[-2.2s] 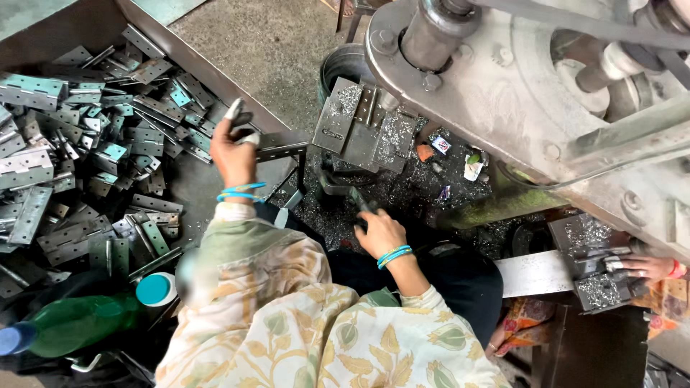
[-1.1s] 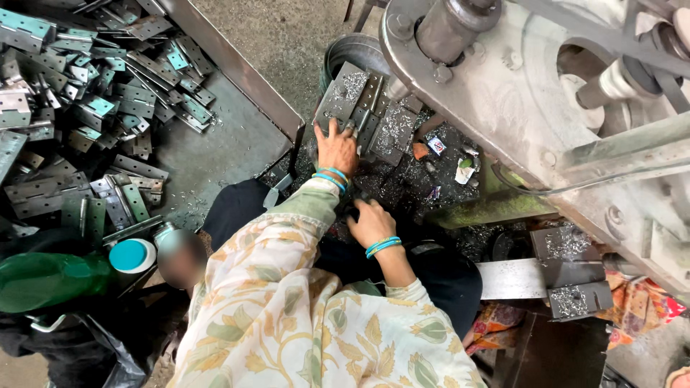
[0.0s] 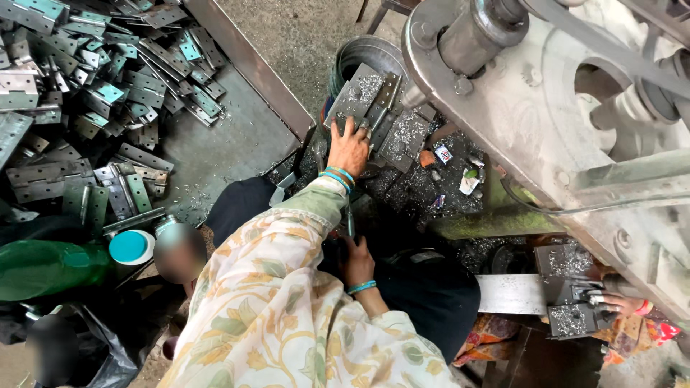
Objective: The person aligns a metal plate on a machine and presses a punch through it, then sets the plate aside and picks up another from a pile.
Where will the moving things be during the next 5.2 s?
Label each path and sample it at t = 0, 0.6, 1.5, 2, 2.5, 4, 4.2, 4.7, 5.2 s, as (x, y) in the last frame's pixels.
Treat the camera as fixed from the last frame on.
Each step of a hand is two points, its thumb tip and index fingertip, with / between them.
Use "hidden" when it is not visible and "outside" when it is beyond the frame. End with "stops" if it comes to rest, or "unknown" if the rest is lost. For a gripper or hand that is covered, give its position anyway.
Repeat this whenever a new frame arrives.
steel hinge plate: (375, 119) (378, 121) (383, 107) (378, 114) (372, 136) (375, 125) (374, 123) (371, 124) (369, 120)
metal lever with black grip: (350, 224) (346, 230) (357, 214) (355, 217) (359, 207) (362, 195) (359, 210) (358, 213) (351, 218)
left hand: (363, 148)/(366, 134) (366, 141)/(370, 129) (371, 129)/(374, 117) (363, 141)/(363, 135) (351, 162)/(353, 151) (360, 151)/(363, 135) (364, 150)/(363, 139) stops
right hand: (338, 249)/(343, 234) (334, 254)/(341, 240) (352, 236)/(359, 221) (347, 241)/(354, 226) (351, 225)/(359, 213) (360, 210)/(366, 188) (348, 240)/(356, 219) (347, 239)/(354, 222) (340, 244)/(346, 231)

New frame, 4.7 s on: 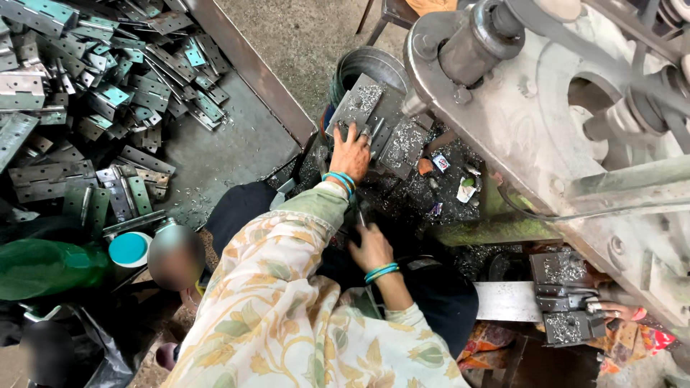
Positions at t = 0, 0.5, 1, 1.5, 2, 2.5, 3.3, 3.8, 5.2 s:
steel hinge plate: (375, 131) (372, 128) (375, 126) (381, 124) (379, 115) (384, 110) (387, 119) stops
steel hinge plate: (127, 196) (127, 196) (127, 196) (127, 196) (127, 196) (127, 196) (127, 196) (128, 206) (386, 176)
metal lever with black grip: (360, 219) (353, 224) (350, 229) (354, 227) (356, 217) (358, 213) (353, 213) (357, 213) (364, 220)
left hand: (364, 152)/(363, 143) (364, 153)/(362, 143) (365, 152)/(364, 139) (367, 144)/(367, 134) (369, 135)/(366, 131) (368, 137)/(367, 131) (327, 156)/(326, 139) (183, 184)/(185, 176) (371, 183)/(385, 175)
right hand: (349, 244)/(356, 228) (342, 249)/(348, 236) (337, 252)/(339, 238) (342, 248)/(352, 237) (349, 235)/(356, 217) (350, 232)/(358, 218) (352, 233)/(358, 219) (357, 236)/(361, 222) (359, 236)/(366, 224)

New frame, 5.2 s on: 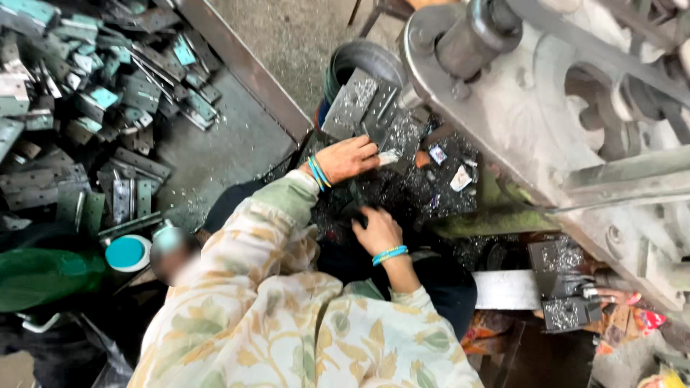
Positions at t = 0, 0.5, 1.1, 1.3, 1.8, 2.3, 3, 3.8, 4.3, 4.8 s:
steel hinge plate: (385, 105) (385, 105) (383, 95) (382, 94) (383, 86) (388, 82) (386, 78) hidden hidden hidden
steel hinge plate: (377, 156) (367, 132) (366, 123) (366, 122) (366, 117) (372, 111) (373, 109) (379, 98) (367, 121) (358, 144)
metal lever with black grip: (358, 205) (355, 203) (355, 209) (353, 206) (352, 208) (356, 205) (355, 210) (345, 229) (349, 211) (351, 204)
left hand: (364, 167)/(377, 159) (353, 156)/(354, 144) (356, 149)/(355, 144) (358, 147)/(356, 142) (355, 141)/(356, 133) (360, 133)/(360, 128) (361, 128)/(361, 124) (368, 125)/(369, 117) (355, 149)/(353, 144) (347, 167)/(348, 154)
right hand: (353, 221)/(360, 209) (350, 216)/(357, 203) (347, 229)/(355, 215) (350, 222)/(358, 211) (345, 225)/(353, 215) (346, 222)/(356, 210) (348, 226)/(353, 210) (327, 249)/(335, 234) (345, 225)/(353, 212) (343, 221)/(354, 201)

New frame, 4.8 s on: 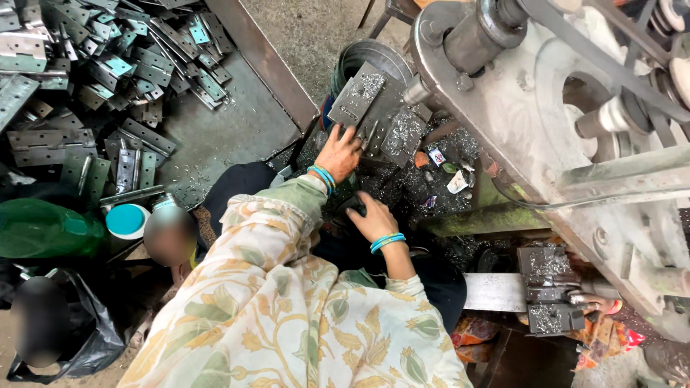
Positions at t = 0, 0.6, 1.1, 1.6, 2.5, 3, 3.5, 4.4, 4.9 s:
steel hinge plate: (371, 135) (395, 140) (376, 125) (380, 119) (389, 107) stops
steel hinge plate: (136, 171) (136, 171) (136, 171) (136, 171) (136, 171) (136, 171) (136, 171) (151, 169) (374, 148)
metal lever with black grip: (357, 196) (364, 210) (363, 192) (355, 212) (346, 217) (344, 221) (351, 202) (353, 202) (358, 203)
sliding steel jig block: (382, 116) (381, 115) (381, 115) (384, 115) (382, 117) (381, 120) (375, 133) (380, 122) (380, 122)
left hand: (356, 159)/(358, 148) (364, 131)/(364, 117) (365, 144)/(364, 135) (366, 139)/(365, 135) (370, 129)/(371, 124) (377, 123)/(377, 114) (233, 149)/(226, 132) (193, 150)/(191, 133) (361, 153)/(374, 144)
right hand: (349, 210)/(360, 193) (405, 157)/(413, 150) (361, 201)/(369, 182) (344, 231)/(348, 218) (328, 239)/(336, 224) (328, 245)/(335, 227) (348, 223)/(350, 213) (350, 218)/(353, 210) (353, 216)/(356, 208)

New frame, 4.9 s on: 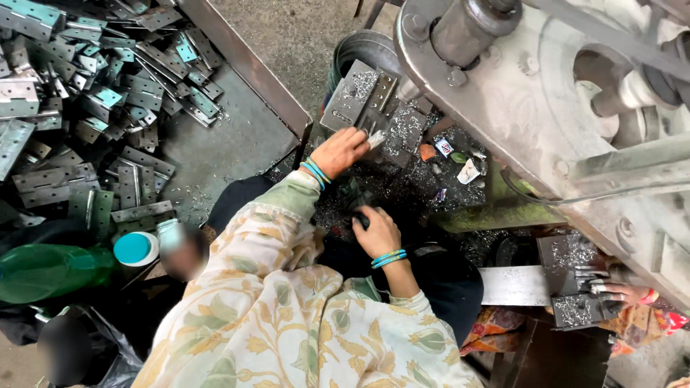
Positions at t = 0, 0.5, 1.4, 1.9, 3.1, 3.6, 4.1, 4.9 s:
steel hinge plate: (384, 94) (384, 94) (385, 86) (384, 86) (387, 83) (392, 76) hidden hidden
steel hinge plate: (369, 148) (372, 125) (370, 117) (370, 118) (371, 116) (378, 109) (377, 102) (381, 94)
metal lever with black grip: (359, 204) (357, 205) (351, 220) (358, 201) (357, 214) (348, 221) (345, 227) (349, 222)
left hand: (357, 154)/(370, 142) (363, 145)/(360, 140) (367, 139)/(363, 139) (366, 136)/(361, 136) (361, 134)/(361, 126) (361, 133)/(360, 128) (365, 126)/(363, 123) (368, 120)/(368, 113)
right hand: (354, 219)/(356, 210) (352, 222)/(360, 209) (340, 246)/(341, 228) (356, 216)/(362, 201) (346, 242)/(353, 221) (333, 248)/(339, 231) (331, 251)/(336, 232) (336, 250)/(342, 234)

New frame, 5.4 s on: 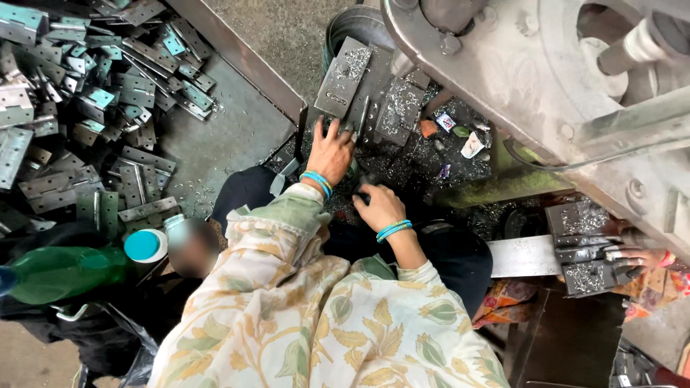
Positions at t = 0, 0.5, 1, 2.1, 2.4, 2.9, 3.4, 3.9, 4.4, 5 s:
steel hinge plate: (362, 119) (359, 127) (375, 112) (372, 92) (371, 87) (370, 80) (375, 69) (367, 86) stops
steel hinge plate: (140, 184) (140, 184) (140, 184) (140, 184) (140, 184) (140, 184) (140, 184) (140, 184) (126, 209) (168, 192)
metal lever with black grip: (360, 185) (368, 184) (368, 184) (362, 190) (356, 200) (351, 202) (353, 206) (353, 193) (352, 187) (347, 189)
sliding steel jig block: (370, 96) (371, 95) (371, 95) (370, 92) (368, 92) (366, 92) (369, 93) (360, 115) (357, 106) (357, 106)
left hand: (349, 150)/(348, 139) (349, 138)/(345, 126) (345, 113)/(341, 89) (361, 115)/(361, 107) (362, 110)/(362, 103) (359, 109)/(361, 95) (363, 108)/(362, 100) (196, 167)/(183, 155) (156, 187)/(138, 175) (157, 189)/(158, 166)
right hand: (354, 198)/(360, 191) (378, 166)/(389, 151) (394, 127)/(397, 118) (356, 211)/(363, 200) (346, 227)/(351, 214) (342, 231)/(345, 214) (343, 239)/(349, 220) (353, 216)/(355, 208) (349, 213)/(351, 205) (343, 217)/(346, 208)

